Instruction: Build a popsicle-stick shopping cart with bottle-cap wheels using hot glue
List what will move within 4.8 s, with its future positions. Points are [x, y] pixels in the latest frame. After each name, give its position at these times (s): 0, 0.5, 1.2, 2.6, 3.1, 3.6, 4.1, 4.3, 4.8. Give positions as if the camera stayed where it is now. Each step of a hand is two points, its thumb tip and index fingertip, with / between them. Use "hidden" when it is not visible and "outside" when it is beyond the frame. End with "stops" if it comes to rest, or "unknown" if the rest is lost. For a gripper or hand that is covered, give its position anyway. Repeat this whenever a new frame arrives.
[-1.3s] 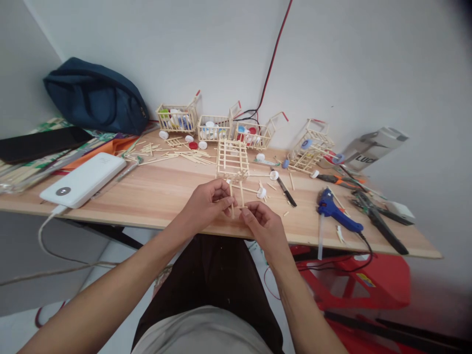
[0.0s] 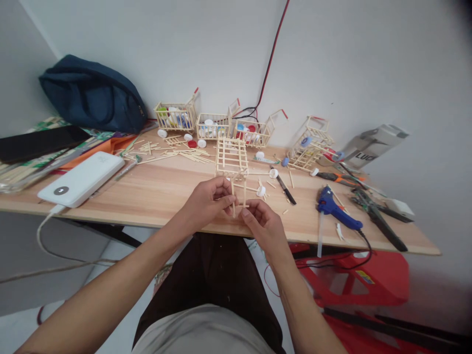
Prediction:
left hand: [239, 200]/[230, 199] [242, 199]/[237, 200] [243, 208]/[239, 211] [241, 206]/[236, 214] stops

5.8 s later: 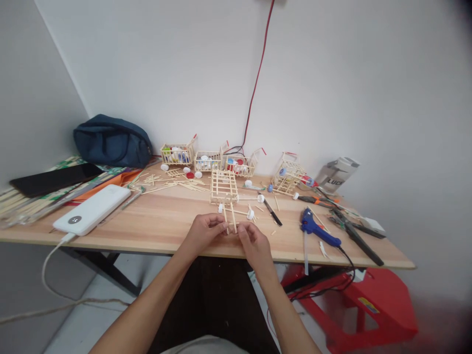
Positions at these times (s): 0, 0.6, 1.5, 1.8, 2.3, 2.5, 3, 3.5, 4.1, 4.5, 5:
small wooden stick frame: [229, 217] [229, 217] [231, 217] [231, 218] [231, 218] [231, 218] [231, 216] [220, 211] [222, 204] stops
stick axle with two white bottle-cap wheels: [236, 211] [236, 211] [236, 211] [236, 211] [236, 211] [236, 211] [236, 211] [236, 212] [234, 231] [229, 226] [232, 228]
left hand: [231, 225]/[227, 230] [231, 224]/[228, 231] [231, 227]/[228, 233] [232, 227]/[229, 233] [232, 229]/[229, 234] [232, 229]/[228, 234] [232, 226]/[229, 232] [220, 219]/[217, 224] [223, 213]/[219, 215] stops
right hand: [240, 226]/[236, 228] [235, 228]/[235, 234] [234, 227]/[235, 232] [234, 227]/[234, 232] [235, 228]/[234, 233] [235, 228]/[235, 234] [236, 227]/[235, 230] [247, 215]/[244, 212] [249, 229]/[244, 229] [244, 225]/[240, 225] [245, 227]/[242, 228]

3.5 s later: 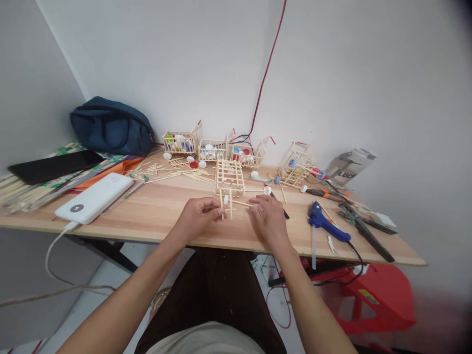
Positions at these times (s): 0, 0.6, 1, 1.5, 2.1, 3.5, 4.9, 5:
small wooden stick frame: [226, 203] [229, 195] [229, 197] [230, 195] [237, 199] [240, 202] stops
stick axle with two white bottle-cap wheels: [242, 204] [242, 224] [236, 219] [239, 220] [246, 213] [243, 212] stops
left hand: [226, 211]/[223, 216] [229, 204]/[225, 207] [231, 207]/[227, 209] [232, 203]/[228, 205] [236, 207]/[232, 209] [239, 211]/[237, 213] stops
right hand: [254, 207]/[250, 204] [257, 222]/[252, 222] [252, 217]/[248, 218] [252, 220]/[249, 220] [259, 215]/[256, 215] [255, 214]/[253, 216] [250, 218]/[249, 219] [250, 218]/[249, 219]

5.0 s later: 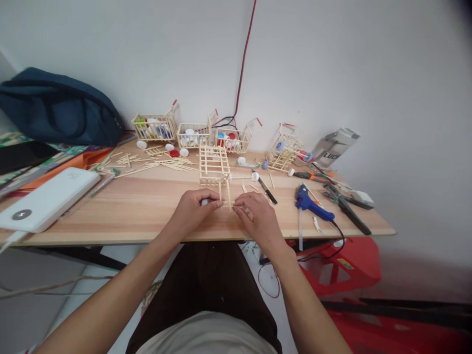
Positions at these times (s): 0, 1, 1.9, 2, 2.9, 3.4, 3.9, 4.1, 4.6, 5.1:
small wooden stick frame: [224, 194] [224, 194] [222, 189] [225, 189] [226, 189] [232, 183] [233, 185] stops
stick axle with two white bottle-cap wheels: [226, 206] [227, 205] [229, 213] [230, 210] [232, 202] [236, 196] [237, 198] stops
left hand: [222, 202]/[219, 205] [222, 202]/[220, 205] [223, 200]/[219, 201] [224, 200]/[221, 202] [226, 197]/[224, 200] [230, 190]/[230, 192] [231, 191]/[231, 193] [230, 192]/[231, 193] [231, 194]/[230, 198] [229, 195]/[229, 199]
right hand: [236, 208]/[235, 209] [243, 208]/[241, 197] [241, 208]/[241, 207] [242, 207]/[242, 205] [244, 201]/[244, 200] [244, 197]/[249, 191] [244, 201]/[247, 197] [243, 201]/[244, 198] [242, 204]/[241, 203] [240, 204]/[240, 205]

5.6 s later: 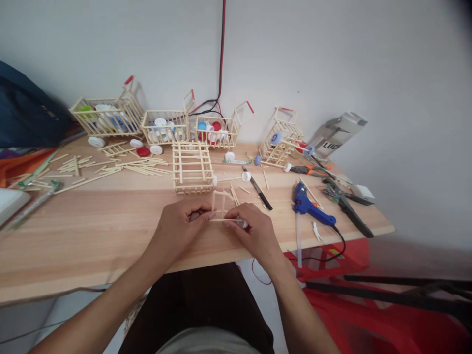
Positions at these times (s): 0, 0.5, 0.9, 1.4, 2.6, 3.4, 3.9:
small wooden stick frame: [218, 205] [212, 197] [210, 192] [215, 201] [219, 197] [223, 194] [218, 195]
blue hot glue gun: [308, 206] [308, 206] [308, 206] [308, 206] [308, 206] [307, 203] [333, 211]
left hand: [212, 213]/[213, 215] [209, 207]/[209, 208] [208, 205]/[207, 205] [211, 205]/[211, 207] [215, 206]/[214, 207] [220, 204]/[219, 204] [216, 206]/[215, 208]
right hand: [227, 221]/[227, 222] [226, 224]/[229, 226] [230, 221]/[229, 220] [238, 214]/[235, 206] [317, 213]/[316, 208] [312, 211]/[313, 202] [320, 228]/[310, 220]

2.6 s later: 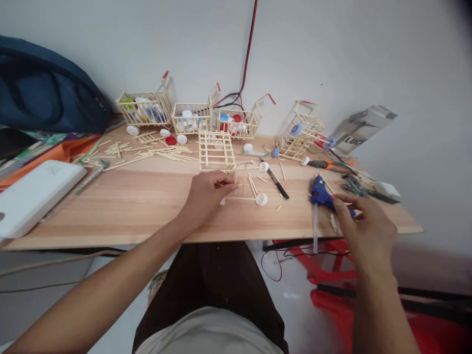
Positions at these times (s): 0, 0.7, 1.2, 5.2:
blue hot glue gun: [325, 197] [324, 196] [353, 198] [270, 219]
right hand: [336, 201]/[334, 197] [329, 203]/[330, 195] [338, 212]/[328, 207] [265, 232]/[267, 240]

